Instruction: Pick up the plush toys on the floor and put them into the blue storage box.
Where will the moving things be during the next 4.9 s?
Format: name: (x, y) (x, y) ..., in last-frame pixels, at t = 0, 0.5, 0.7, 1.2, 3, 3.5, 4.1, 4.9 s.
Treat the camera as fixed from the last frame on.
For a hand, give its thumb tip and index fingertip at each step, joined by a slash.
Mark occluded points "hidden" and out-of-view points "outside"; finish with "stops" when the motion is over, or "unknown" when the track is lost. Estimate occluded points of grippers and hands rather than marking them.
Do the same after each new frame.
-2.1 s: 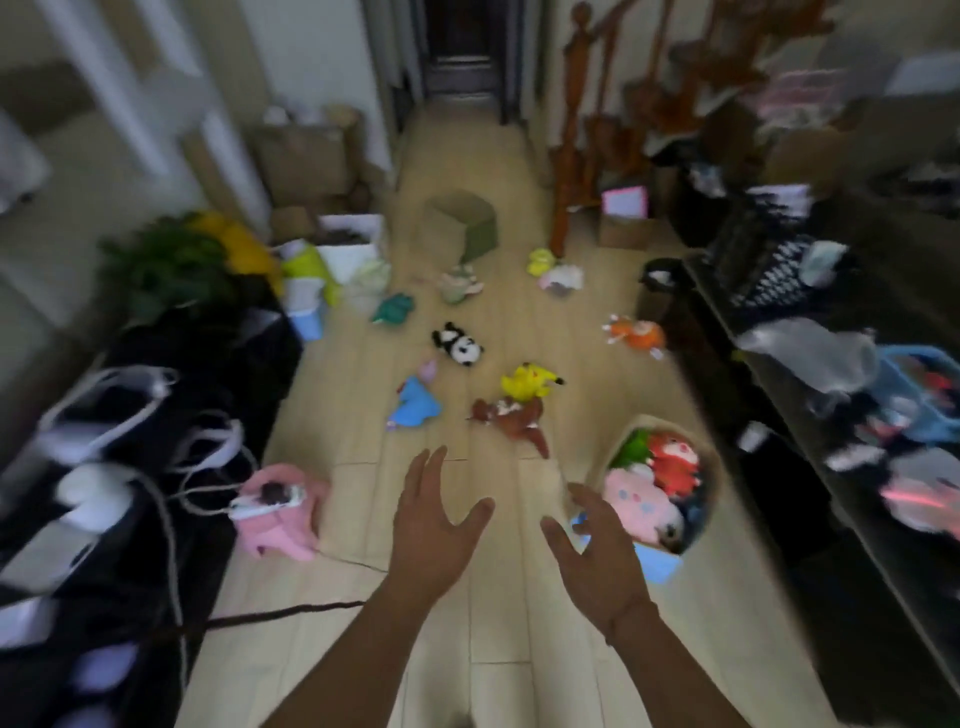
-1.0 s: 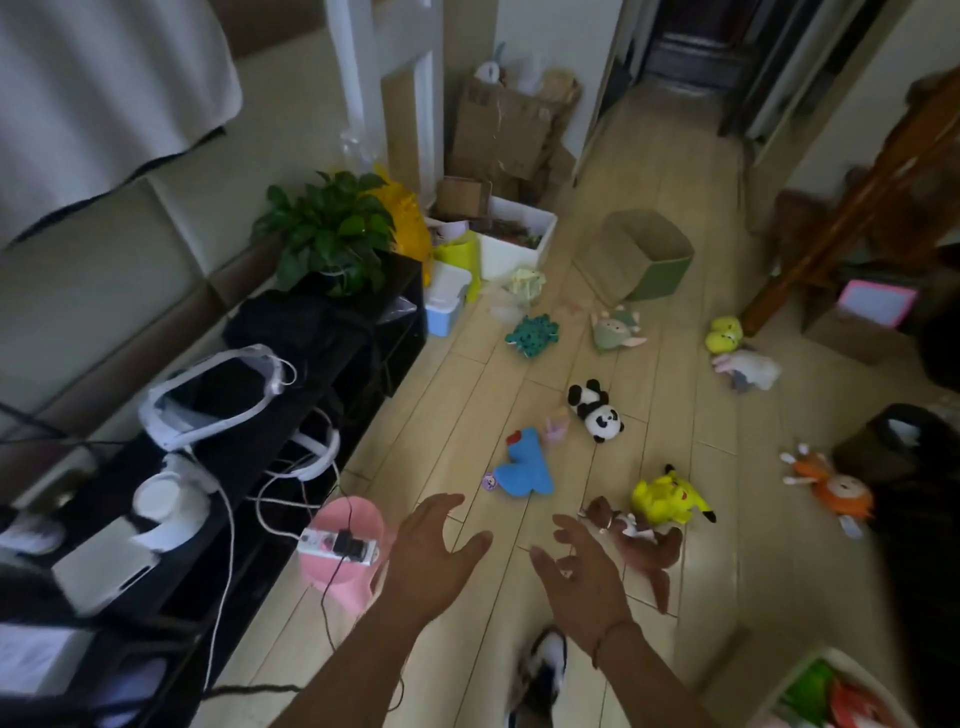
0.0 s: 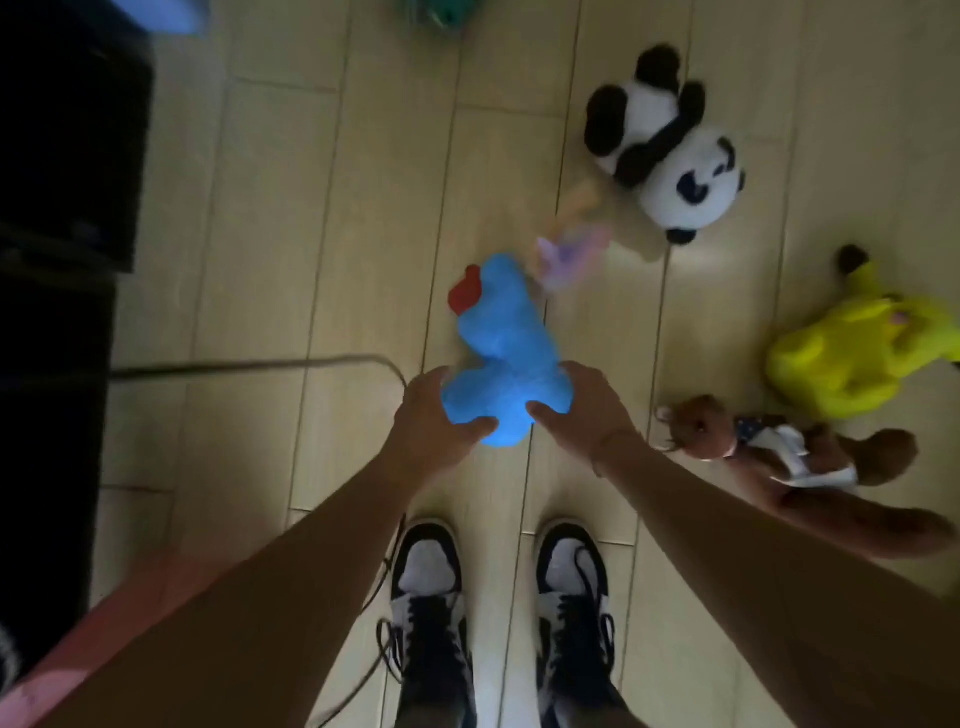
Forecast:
blue plush toy with red comb: (504, 354) (538, 455) (681, 562) outside outside outside hidden hidden
blue fabric storage box: outside outside outside outside (953, 727) outside outside (900, 621)
left hand: (505, 423)/(456, 381) (559, 395)/(535, 413) (808, 548)/(754, 494) outside outside outside outside outside
right hand: (525, 408)/(554, 369) (582, 490)/(595, 438) (801, 682)/(772, 574) outside outside outside outside outside

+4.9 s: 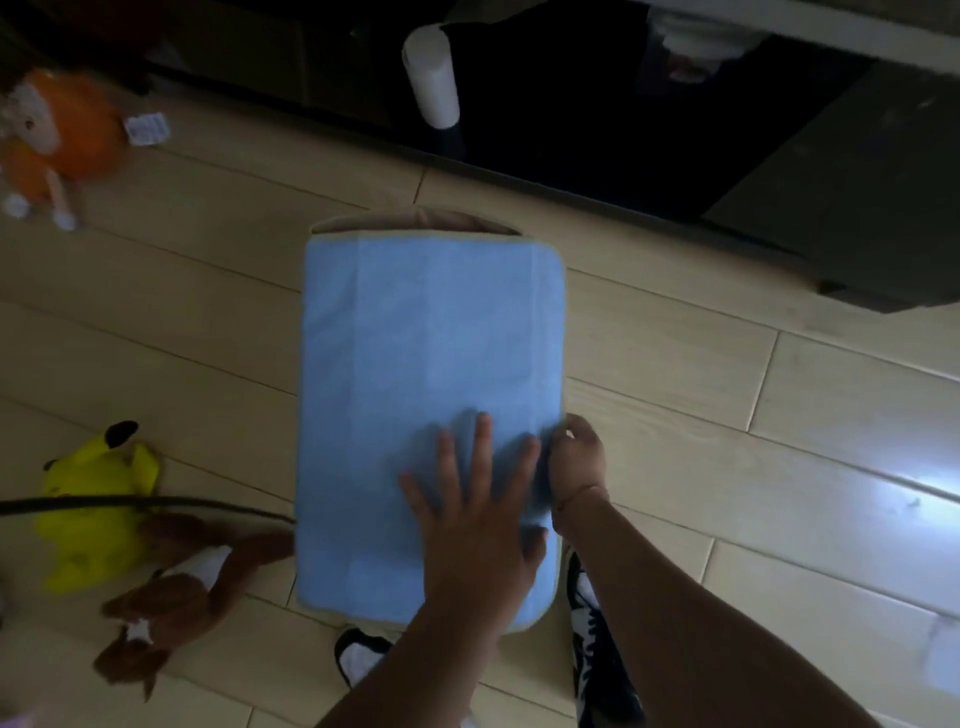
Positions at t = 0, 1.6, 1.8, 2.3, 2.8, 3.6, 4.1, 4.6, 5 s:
blue fabric storage box: (430, 420) (426, 420) (431, 415) (499, 485) (495, 499) (468, 486) (494, 476) (501, 488) (551, 520)
left hand: (545, 544)/(524, 444) (402, 224)/(352, 192) (402, 220)/(350, 216) (389, 393)/(344, 306) (403, 435)/(341, 341) (330, 458)/(271, 397) (365, 388)/(331, 344) (377, 394)/(328, 349) (403, 406)/(357, 363)
right hand: (556, 443)/(537, 432) (508, 560)/(553, 553) (490, 555)/(467, 576) (653, 526)/(695, 508) (592, 538)/(650, 538) (652, 440)/(725, 407) (589, 570)/(665, 550) (640, 554)/(662, 545) (700, 571)/(747, 554)

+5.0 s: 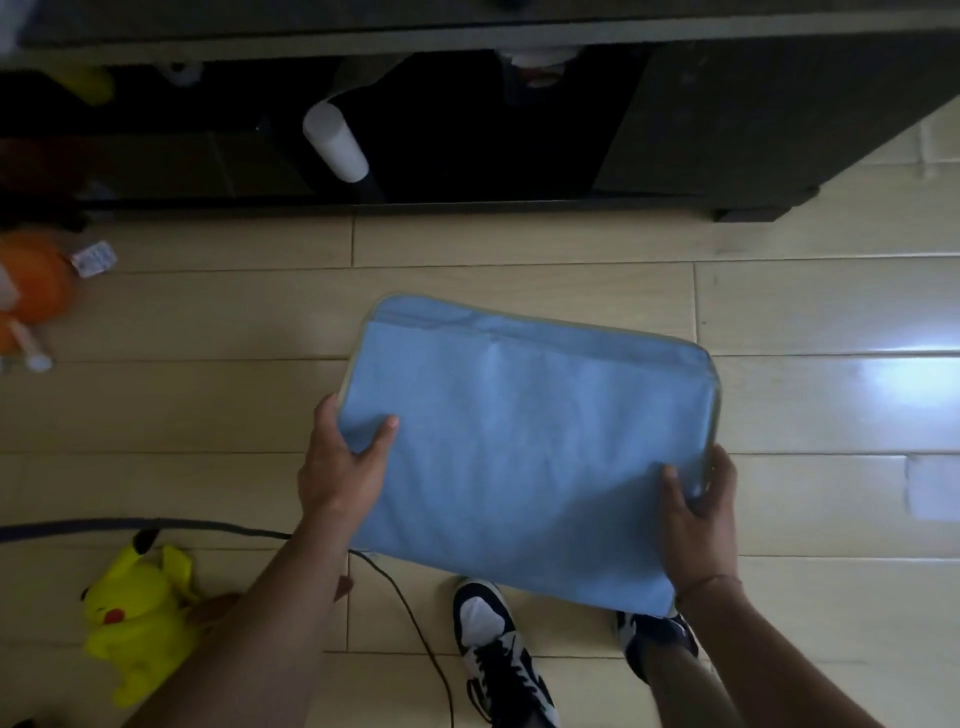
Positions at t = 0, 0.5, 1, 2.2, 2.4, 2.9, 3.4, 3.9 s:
blue fabric storage box: (528, 453) outside hidden hidden hidden hidden outside outside
left hand: (391, 415)/(341, 394) (855, 464)/(681, 351) unknown
right hand: (668, 465)/(701, 441) outside unknown

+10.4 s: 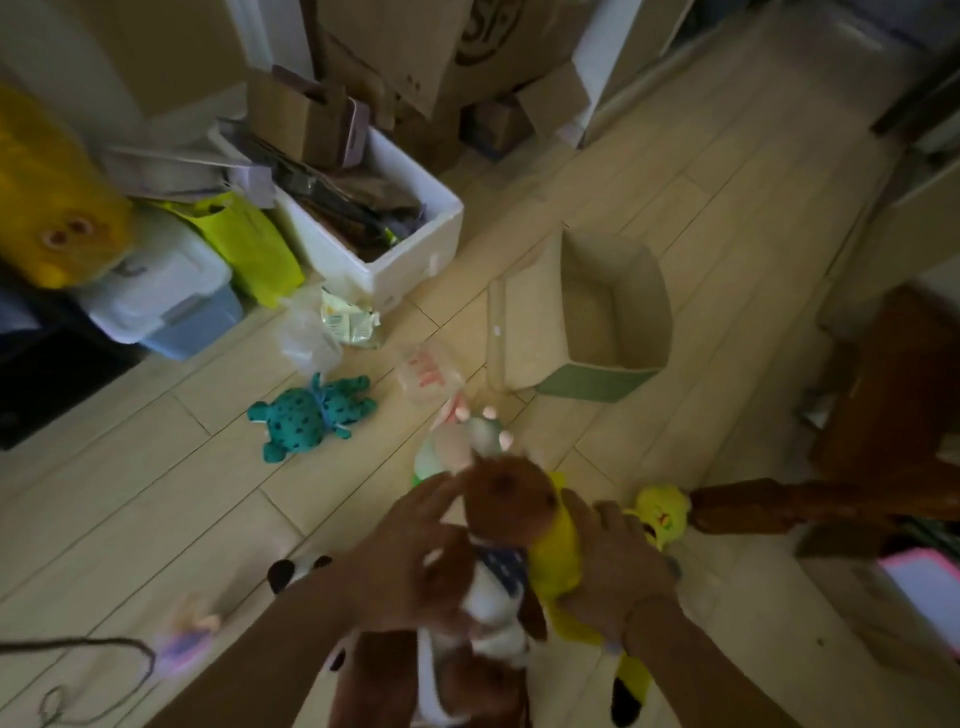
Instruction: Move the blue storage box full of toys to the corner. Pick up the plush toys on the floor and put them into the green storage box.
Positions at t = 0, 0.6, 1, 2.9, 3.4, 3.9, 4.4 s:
brown kangaroo plush: (473, 600) (352, 532) (323, 529) stops
yellow Pikachu plush: (578, 570) (433, 513) (393, 508) (393, 499) stops
green fabric storage box: (588, 318) (588, 318) (594, 308) hidden hidden hidden outside
left hand: (477, 577)/(490, 515) (399, 490)/(359, 471) (423, 476)/(404, 467) unknown
right hand: (544, 579)/(562, 484) (466, 505)/(477, 474) (583, 368)/(610, 341) unknown

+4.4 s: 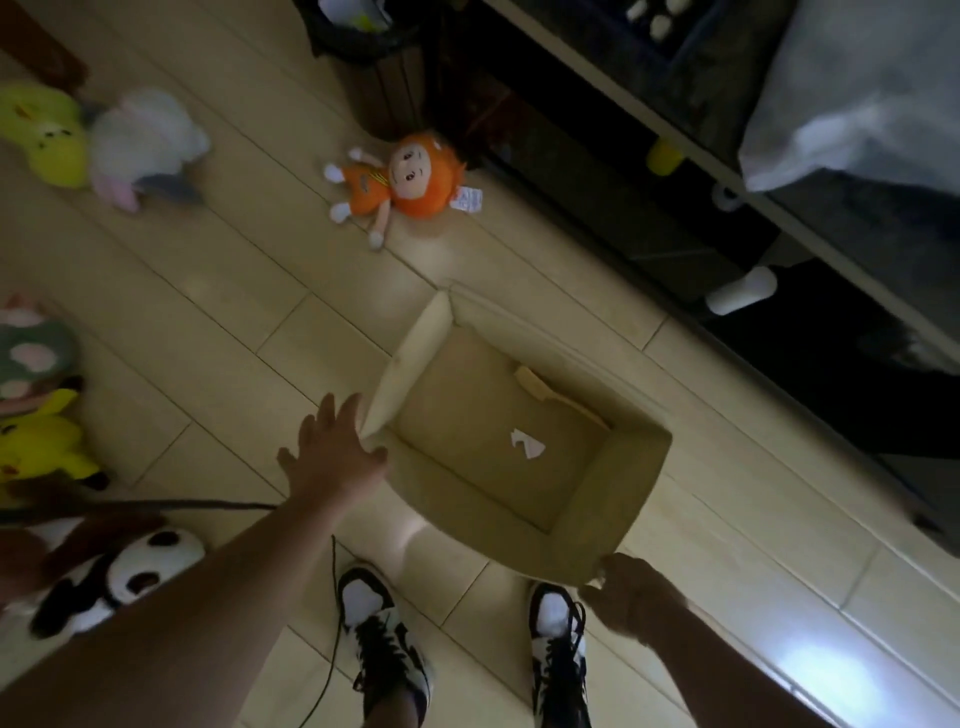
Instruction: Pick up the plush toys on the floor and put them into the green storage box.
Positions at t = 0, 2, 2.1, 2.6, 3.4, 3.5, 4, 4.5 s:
orange plush doll: (402, 180) hidden (340, 192) (274, 198) (486, 420) (465, 401) (519, 353) (499, 401)
white fluffy sheep plush: (146, 147) hidden (154, 155) (161, 206) (294, 293) (290, 297) (412, 409) (562, 461)

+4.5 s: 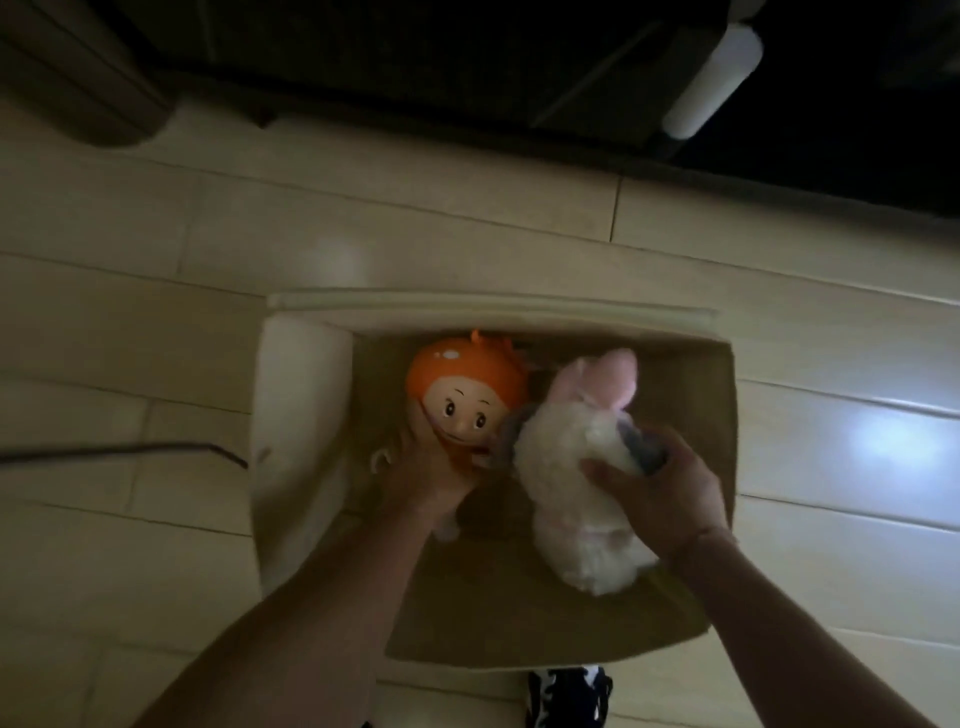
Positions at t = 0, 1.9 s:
left hand: (494, 459)/(415, 395) outside
right hand: (586, 463)/(619, 425) outside

